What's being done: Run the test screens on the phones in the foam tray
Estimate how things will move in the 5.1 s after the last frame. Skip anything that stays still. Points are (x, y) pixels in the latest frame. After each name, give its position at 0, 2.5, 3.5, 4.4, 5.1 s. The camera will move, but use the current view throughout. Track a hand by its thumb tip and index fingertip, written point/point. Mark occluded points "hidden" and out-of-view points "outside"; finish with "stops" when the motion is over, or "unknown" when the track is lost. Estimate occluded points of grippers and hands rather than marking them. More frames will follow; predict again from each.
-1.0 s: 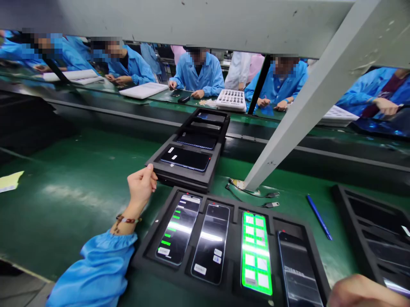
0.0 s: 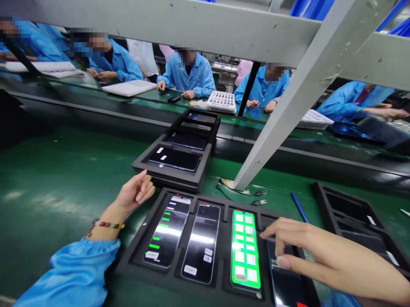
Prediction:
left hand: (150, 170)/(143, 191) (128, 162)/(146, 182) (159, 196)/(160, 191) (165, 223)/(177, 218) (170, 223)/(179, 220)
right hand: (279, 266)/(280, 268) (252, 231)/(249, 207) (313, 252)/(307, 234) unknown

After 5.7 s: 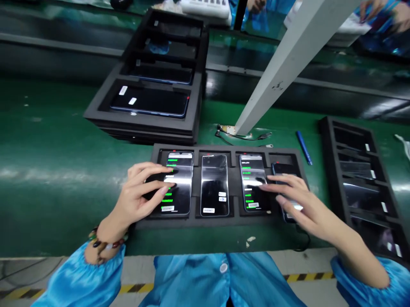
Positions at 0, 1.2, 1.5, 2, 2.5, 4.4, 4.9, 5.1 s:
left hand: (167, 185)/(173, 186) (161, 176)/(146, 188) (152, 167)/(151, 173) unknown
right hand: (281, 198)/(265, 185) (313, 152)/(297, 148) (313, 153)/(298, 148) (318, 153)/(300, 149) (314, 153)/(299, 149) (312, 151)/(295, 148) (262, 195)/(247, 183) (260, 189)/(246, 176)

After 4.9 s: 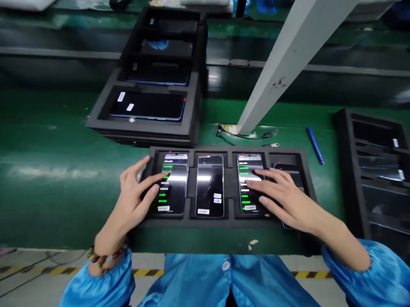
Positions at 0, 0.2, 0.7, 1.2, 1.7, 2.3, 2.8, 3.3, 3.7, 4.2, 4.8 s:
smartphone with green test list: (173, 183) (173, 183) (173, 183) (173, 183) (173, 183) (173, 183) (173, 183) (173, 183) (173, 183) (176, 184) (157, 184)
left hand: (154, 186)/(166, 176) (157, 186)/(168, 176) (158, 182)/(169, 174) (156, 179)/(166, 167) (154, 181)/(168, 171) (157, 191)/(170, 189) (152, 187)/(164, 177) (158, 191)/(169, 187) (159, 189)/(169, 183) (181, 179)/(175, 156) (164, 169)/(140, 145)
right hand: (264, 199)/(248, 187) (262, 193)/(247, 180) (281, 181)/(263, 175) (269, 198)/(252, 188) (267, 207)/(250, 196) (287, 188)/(270, 174) (267, 194)/(253, 183) (274, 191)/(258, 179) (272, 177)/(260, 164) (239, 171)/(237, 154) (248, 166)/(239, 145)

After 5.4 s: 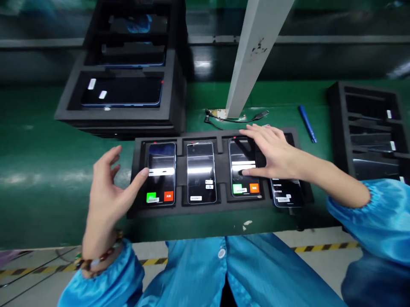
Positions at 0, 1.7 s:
smartphone with green test list: (244, 168) (258, 172)
left hand: (152, 171)/(125, 147) (231, 201)/(244, 197)

